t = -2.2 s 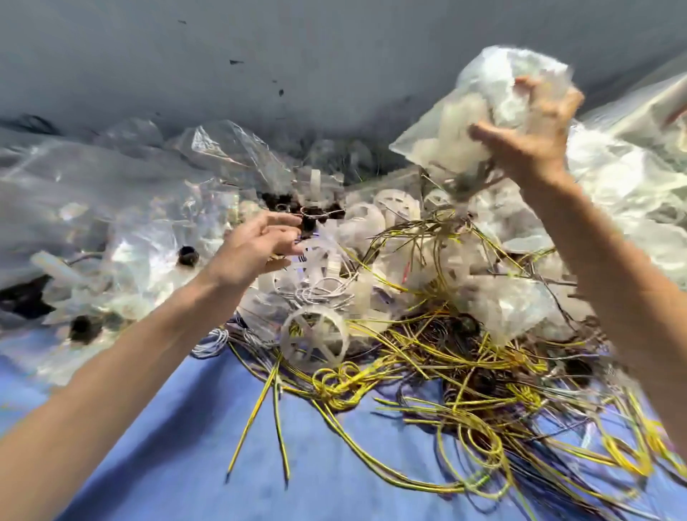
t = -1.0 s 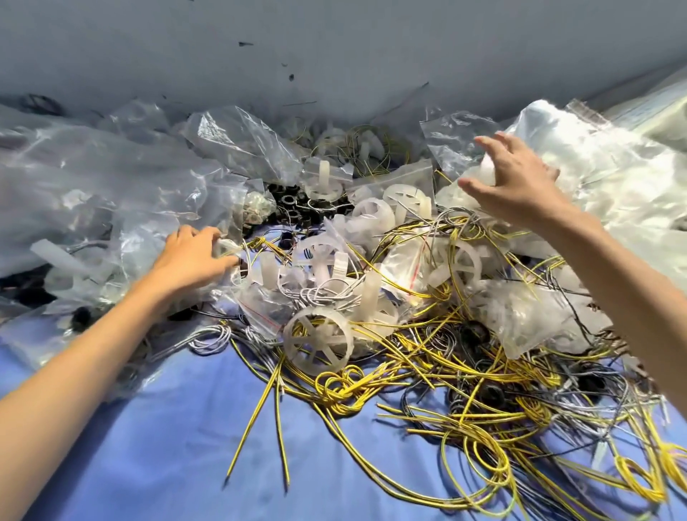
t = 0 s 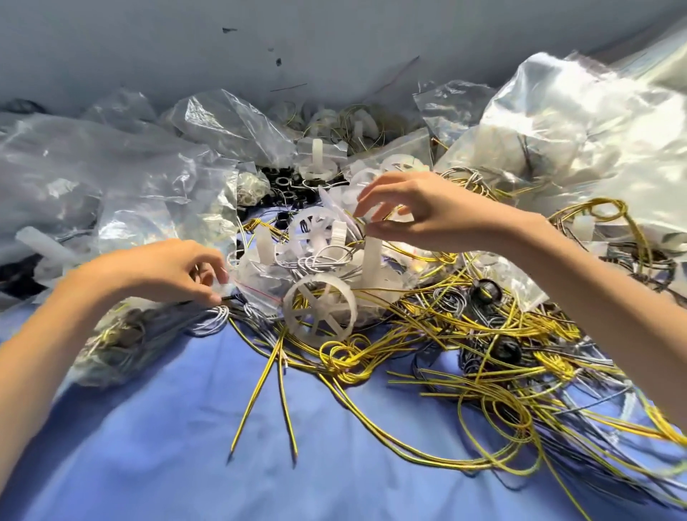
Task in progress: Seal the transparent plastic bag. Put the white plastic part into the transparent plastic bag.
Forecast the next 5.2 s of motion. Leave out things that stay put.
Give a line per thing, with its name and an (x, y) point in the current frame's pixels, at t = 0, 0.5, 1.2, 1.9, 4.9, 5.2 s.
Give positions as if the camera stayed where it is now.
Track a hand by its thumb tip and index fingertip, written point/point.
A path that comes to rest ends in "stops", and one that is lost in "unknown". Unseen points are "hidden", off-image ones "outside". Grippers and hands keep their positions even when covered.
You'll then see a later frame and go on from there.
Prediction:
clear zip bag with red seal: (177, 220) (198, 259) (238, 224) (246, 202) (227, 87) hidden
black plastic ring: hidden (185, 244) (258, 230) (271, 265) (230, 382) (230, 382)
left hand: (221, 301)/(224, 285) (219, 184)/(224, 183) (337, 154)/(316, 148) (292, 257)/(287, 253) unknown
right hand: (362, 228)/(355, 220) (308, 164)/(310, 173) (298, 184)/(330, 199) (338, 189)/(350, 184) (333, 216)/(341, 216) (336, 225)/(337, 224)

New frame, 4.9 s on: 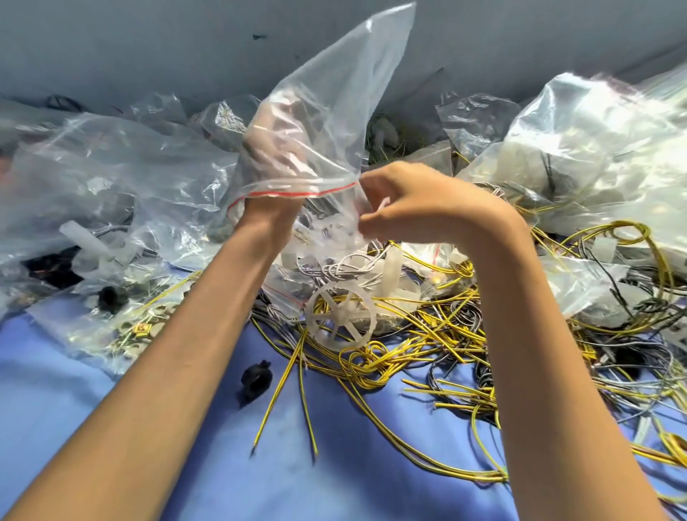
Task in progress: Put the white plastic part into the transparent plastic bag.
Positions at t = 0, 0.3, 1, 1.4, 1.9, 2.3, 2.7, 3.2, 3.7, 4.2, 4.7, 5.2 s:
clear zip bag with red seal: (322, 134) (315, 154) (337, 194) (329, 199) (325, 195) (326, 195) (322, 203) (313, 224) (315, 213) (317, 218) (309, 199) (313, 204)
white plastic wheel part: (341, 316) (341, 316) (341, 316) (341, 316) (337, 315) (361, 255) (379, 216) (363, 139) (361, 174) (346, 203) (283, 234) (281, 242)
right hand: (359, 225)/(368, 226) (363, 234)/(363, 233) (385, 197)/(386, 200) (375, 201)/(378, 209) (348, 314)/(356, 300) (367, 235)/(378, 243) (380, 194)/(394, 210) (357, 166)/(369, 146) (347, 212)/(348, 176) (327, 204)/(346, 168) (357, 167)/(347, 156) (380, 270)/(379, 260)

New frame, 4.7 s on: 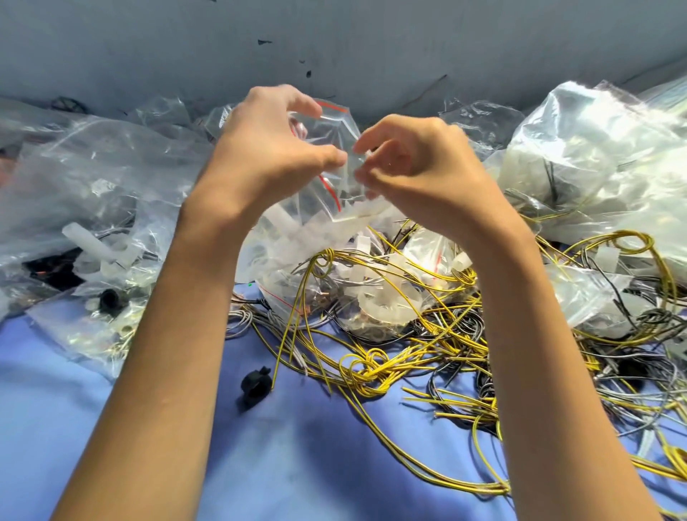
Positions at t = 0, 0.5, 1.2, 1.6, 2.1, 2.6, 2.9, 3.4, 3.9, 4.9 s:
clear zip bag with red seal: (311, 204) (315, 209) (304, 247) (305, 248) (305, 250) (300, 243) (299, 234) (302, 222) (300, 225) (293, 237)
white plastic wheel part: (284, 238) (283, 247) (279, 265) (279, 267) (278, 266) (268, 263) (267, 264) (262, 268) (270, 266) (259, 265)
white plastic wheel part: (391, 295) (391, 295) (415, 223) (455, 172) (410, 187) (373, 221) (334, 224) (284, 256) (287, 256) (275, 262)
knotted yellow cable: (324, 260) (324, 260) (324, 260) (324, 260) (324, 260) (324, 260) (324, 260) (324, 260) (333, 269) (344, 186)
left hand: (343, 146)/(326, 104) (306, 160)/(313, 115) (343, 217)/(359, 184) (359, 228)/(362, 189) (358, 232)/(366, 182) (334, 191)/(380, 157) (328, 153)/(362, 110) (308, 141)/(332, 113) (307, 153)/(314, 136) (353, 168)/(347, 179)
right hand: (360, 173)/(350, 161) (382, 276)/(381, 266) (416, 177)/(417, 185) (494, 108)/(484, 95) (436, 125)/(416, 116) (380, 169)/(367, 165) (358, 191)/(331, 173) (396, 140)/(378, 139) (367, 278)/(367, 279) (382, 167)/(386, 197)

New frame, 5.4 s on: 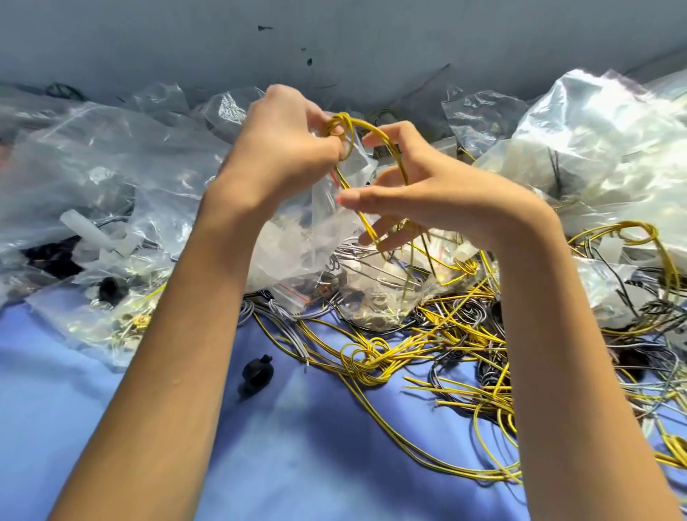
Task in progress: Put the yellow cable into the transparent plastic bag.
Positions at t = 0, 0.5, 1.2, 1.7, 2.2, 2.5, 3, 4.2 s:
clear zip bag with red seal: (301, 220) (295, 219) (299, 229) (305, 226) (301, 222) (290, 223) (272, 202) (296, 219)
white plastic wheel part: (274, 249) (260, 251) (261, 250) (265, 251) (263, 251) (254, 254) (245, 255) (261, 253)
white plastic wheel part: (290, 238) (278, 242) (280, 242) (284, 244) (283, 243) (273, 246) (264, 241) (280, 246)
knotted yellow cable: (349, 134) (346, 145) (371, 199) (323, 228) (308, 220) (288, 234) (273, 213) (290, 233)
knotted gray-black cable: (360, 256) (360, 256) (360, 256) (360, 256) (360, 256) (360, 256) (360, 256) (398, 174)
left hand: (341, 133)/(341, 137) (322, 149)/(328, 143) (335, 170)/(368, 163) (338, 160)/(369, 160) (340, 154)/(380, 148) (329, 151)/(364, 138) (273, 105)/(282, 89) (335, 141)/(350, 142)
right hand: (338, 196)/(354, 153) (386, 148)/(367, 153) (422, 179)/(419, 178) (358, 202)/(350, 206) (356, 177)/(336, 165) (327, 217)/(330, 226) (347, 223)/(353, 224) (377, 151)/(399, 166)

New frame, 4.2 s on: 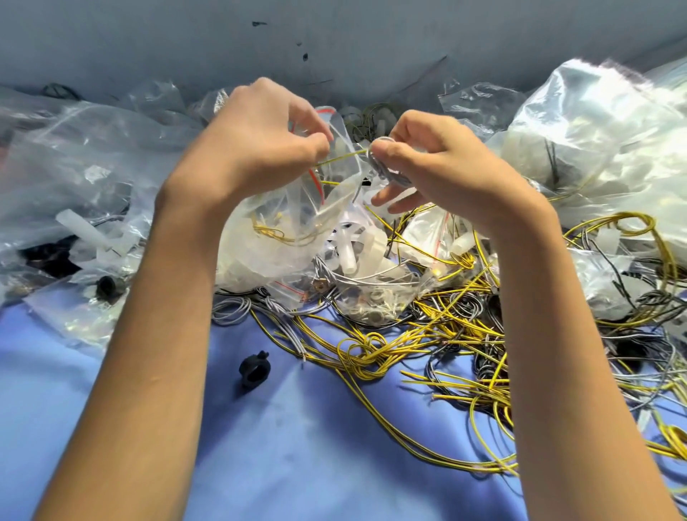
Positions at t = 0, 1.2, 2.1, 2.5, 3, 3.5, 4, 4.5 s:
clear zip bag with red seal: (290, 215) (299, 224) (303, 220) (301, 216) (307, 223) (311, 219) (304, 219) (297, 217)
knotted yellow cable: (281, 228) (286, 240) (285, 241) (284, 238) (286, 240) (290, 233) (290, 240) (291, 243)
knotted gray-black cable: (386, 167) (349, 167) (341, 193) (322, 202) (322, 207) (315, 209) (314, 214) (309, 217)
left hand: (327, 135)/(342, 136) (359, 123)/(349, 158) (337, 138)/(356, 137) (330, 133)/(369, 133) (341, 141)/(381, 148) (336, 127)/(374, 129) (347, 127)/(380, 130) (340, 120)/(372, 127)
right hand: (370, 145)/(392, 159) (332, 212)/(337, 116) (359, 192)/(378, 223) (344, 183)/(364, 209) (348, 178)/(367, 208) (359, 145)/(354, 163) (360, 193)/(357, 217) (348, 200)/(338, 192)

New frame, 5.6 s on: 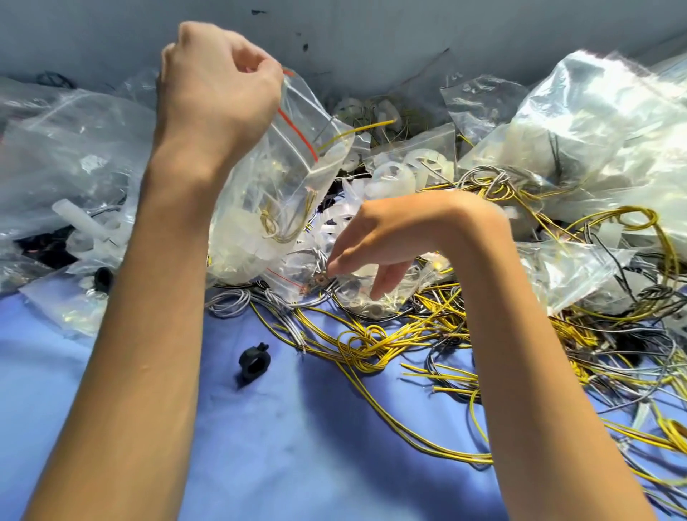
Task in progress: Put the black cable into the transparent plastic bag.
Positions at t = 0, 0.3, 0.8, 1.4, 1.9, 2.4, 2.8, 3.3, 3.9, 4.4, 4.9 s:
clear zip bag with red seal: (274, 183) (275, 186) (280, 205) (291, 223) (296, 227) (295, 229) (306, 236) (303, 236) (290, 222) (275, 238) (283, 221)
white plastic wheel part: (242, 245) (241, 245) (243, 244) (249, 243) (252, 242) (254, 246) (259, 248) (255, 245) (250, 242) (228, 247) (235, 246)
white plastic wheel part: (258, 232) (259, 233) (260, 235) (268, 236) (270, 237) (272, 239) (277, 242) (274, 240) (268, 236) (250, 245) (256, 241)
knotted yellow cable: (277, 222) (276, 224) (277, 229) (281, 225) (279, 228) (282, 228) (283, 231) (281, 228) (280, 222) (286, 224) (299, 219)
knotted gray-black cable: (284, 206) (284, 208) (287, 216) (291, 228) (291, 231) (293, 232) (294, 239) (294, 236) stops
knotted gray-black cable: (325, 265) (323, 274) (405, 99) (408, 78) (375, 83) (384, 88) (391, 71) (425, 43) (366, 145) (347, 227) (338, 223)
left hand: (267, 56)/(284, 67) (275, 58)/(287, 71) (317, 111)/(341, 113) (370, 166)/(375, 165) (370, 150)/(369, 168) (374, 148)/(372, 171) (382, 169)/(364, 186) (393, 200)/(375, 185) (329, 141)/(358, 147) (272, 219)/(277, 228) (291, 196)/(308, 196)
right hand: (328, 269)/(328, 274) (325, 284)/(331, 288) (395, 114)/(411, 116) (389, 100)/(409, 121) (376, 88)/(412, 128) (376, 89)/(399, 132) (372, 82)/(386, 111) (398, 49)/(423, 56) (355, 129)/(365, 170) (333, 199)/(346, 241) (342, 184)/(353, 215)

